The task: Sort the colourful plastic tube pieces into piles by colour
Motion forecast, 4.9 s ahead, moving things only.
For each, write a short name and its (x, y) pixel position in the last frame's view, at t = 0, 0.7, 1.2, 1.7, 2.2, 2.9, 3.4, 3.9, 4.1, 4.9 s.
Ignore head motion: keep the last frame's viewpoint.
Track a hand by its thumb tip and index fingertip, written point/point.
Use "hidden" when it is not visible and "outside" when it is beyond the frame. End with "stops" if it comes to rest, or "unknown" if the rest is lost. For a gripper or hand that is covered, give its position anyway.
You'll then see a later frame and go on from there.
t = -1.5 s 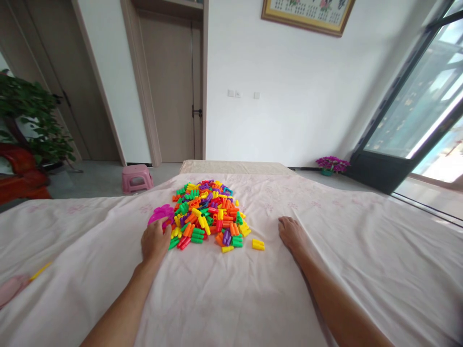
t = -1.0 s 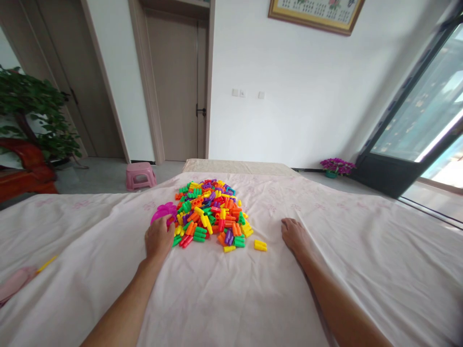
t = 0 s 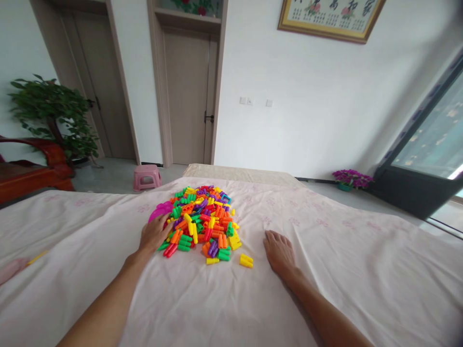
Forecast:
yellow tube piece: hidden hidden hidden hidden hidden (242, 236) (250, 219) (261, 210) (268, 206) (266, 207)
left hand: (171, 221)/(170, 214) (173, 223)/(179, 214) (240, 280)/(242, 267) (194, 217)/(197, 212) (154, 221)/(156, 220) stops
right hand: (267, 240)/(265, 234) (237, 232)/(234, 216) (237, 225)/(233, 216) (238, 224)/(238, 215) (233, 228)/(228, 223) (238, 242)/(234, 229) (252, 224)/(248, 215) (263, 214)/(261, 208) (270, 209)/(270, 204) (238, 234)/(235, 228)

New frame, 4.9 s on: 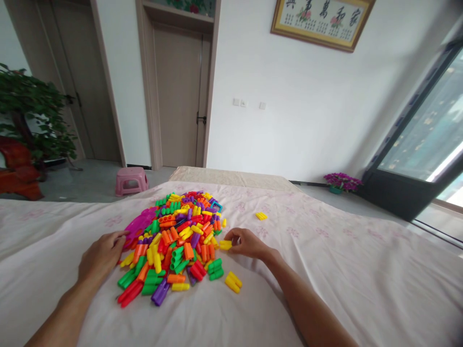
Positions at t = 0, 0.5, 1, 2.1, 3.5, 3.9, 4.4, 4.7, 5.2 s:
yellow tube piece: (225, 245) (262, 215) (257, 211) stops
yellow double tube piece: (233, 282) (233, 282) (232, 282) (269, 218) stops
yellow tube piece: hidden hidden hidden hidden (222, 243) (222, 243) (222, 241) (249, 221) (274, 220)
right hand: (229, 250)/(225, 242) (266, 221)/(268, 214) (239, 293)/(228, 271) (267, 227)/(261, 222) (266, 217)/(267, 211) (263, 221)/(258, 215) (219, 249)/(220, 239) (250, 226)/(247, 218) (243, 226)/(238, 221)

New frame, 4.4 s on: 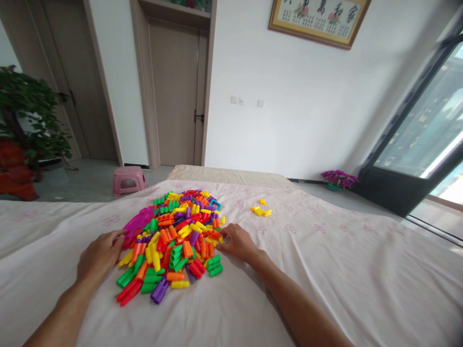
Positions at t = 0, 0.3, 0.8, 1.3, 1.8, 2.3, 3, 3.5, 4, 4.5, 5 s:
yellow tube piece: (221, 239) (248, 219) (273, 217) (273, 217) (273, 217) (273, 217) hidden hidden hidden hidden hidden
small yellow tube piece: (223, 220) (223, 220) (223, 220) (224, 226) (224, 219) (232, 221) (269, 215) hidden hidden hidden hidden
yellow tube piece: hidden hidden hidden hidden hidden hidden hidden hidden hidden (238, 208) (253, 207)
right hand: (219, 246)/(219, 237) (249, 224)/(246, 215) (241, 224)/(237, 219) (224, 229)/(222, 227) (237, 224)/(232, 214) (231, 223)/(232, 222) (265, 219)/(271, 217) (249, 217)/(245, 211) (220, 215)/(216, 212) (242, 210)/(240, 211) (255, 217)/(252, 211)

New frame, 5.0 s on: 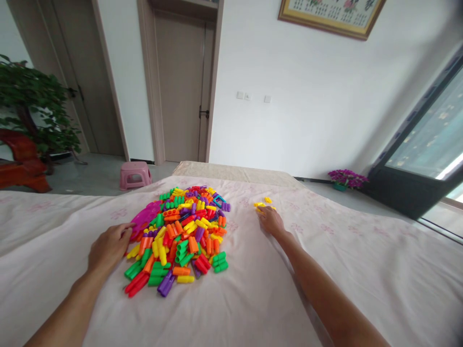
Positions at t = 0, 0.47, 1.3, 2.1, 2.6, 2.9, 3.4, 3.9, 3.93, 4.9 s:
orange tube piece: (221, 222) (221, 222) (242, 228) (251, 225) (251, 225) (254, 224) (259, 223) stops
orange tube piece: (219, 232) (219, 232) (219, 232) (225, 228) (237, 232) (240, 229) (250, 222) stops
orange tube piece: hidden hidden hidden hidden hidden hidden (216, 246) (216, 246) (216, 246) (261, 219)
right hand: (261, 215)/(258, 209) (241, 221)/(232, 212) (243, 228)/(241, 222) (226, 232)/(223, 228) (250, 231)/(240, 222) (240, 234)/(237, 226) (253, 225)/(258, 216) (249, 222)/(248, 216) (245, 224)/(244, 218) (266, 220)/(264, 217)

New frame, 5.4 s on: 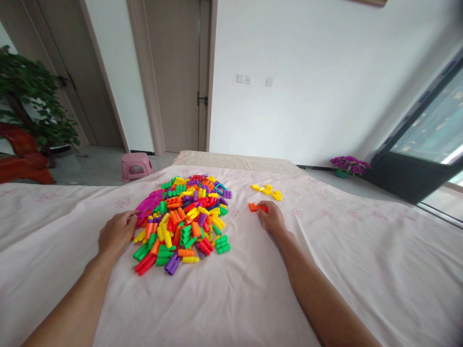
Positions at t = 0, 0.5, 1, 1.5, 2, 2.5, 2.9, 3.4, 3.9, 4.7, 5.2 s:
yellow tube piece: (218, 223) (218, 223) (220, 221) (275, 193) (269, 196) stops
green double tube piece: (222, 245) (222, 245) (222, 245) (222, 245) (222, 245) (222, 245) (244, 207) (290, 207) (298, 204) stops
green tube piece: hidden hidden hidden (223, 211) (223, 211) (223, 211) (223, 211) (223, 211) (223, 211) (223, 211) (279, 196)
right hand: (261, 210)/(258, 206) (237, 213)/(235, 214) (223, 223)/(223, 219) (275, 199)/(277, 195) (269, 205)/(264, 206) (228, 231)/(228, 226) (243, 208)/(246, 206) (291, 210)/(294, 206) (299, 207)/(301, 203) (225, 215)/(224, 210) (280, 200)/(281, 196)

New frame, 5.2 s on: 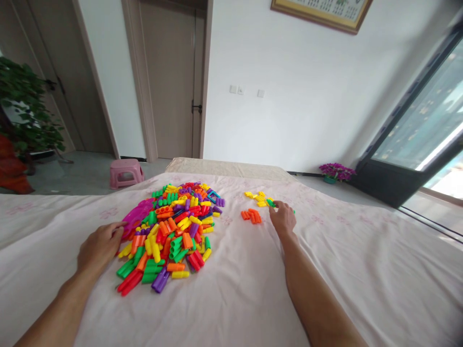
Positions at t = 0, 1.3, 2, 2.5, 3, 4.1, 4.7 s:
green tube piece: (271, 203) (294, 209) stops
yellow tube piece: (208, 221) (259, 198) (258, 199) hidden hidden hidden hidden
purple tube piece: (220, 202) (220, 202) (222, 200) (271, 212) hidden hidden (270, 213)
purple tube piece: (217, 210) (217, 210) (217, 210) (217, 210) (217, 210) (268, 203) hidden
right hand: (272, 207)/(274, 203) (260, 201)/(264, 196) (223, 204)/(221, 199) (273, 213)/(271, 210) (261, 213)/(258, 207) (267, 207)/(266, 205) (265, 211)/(263, 207)

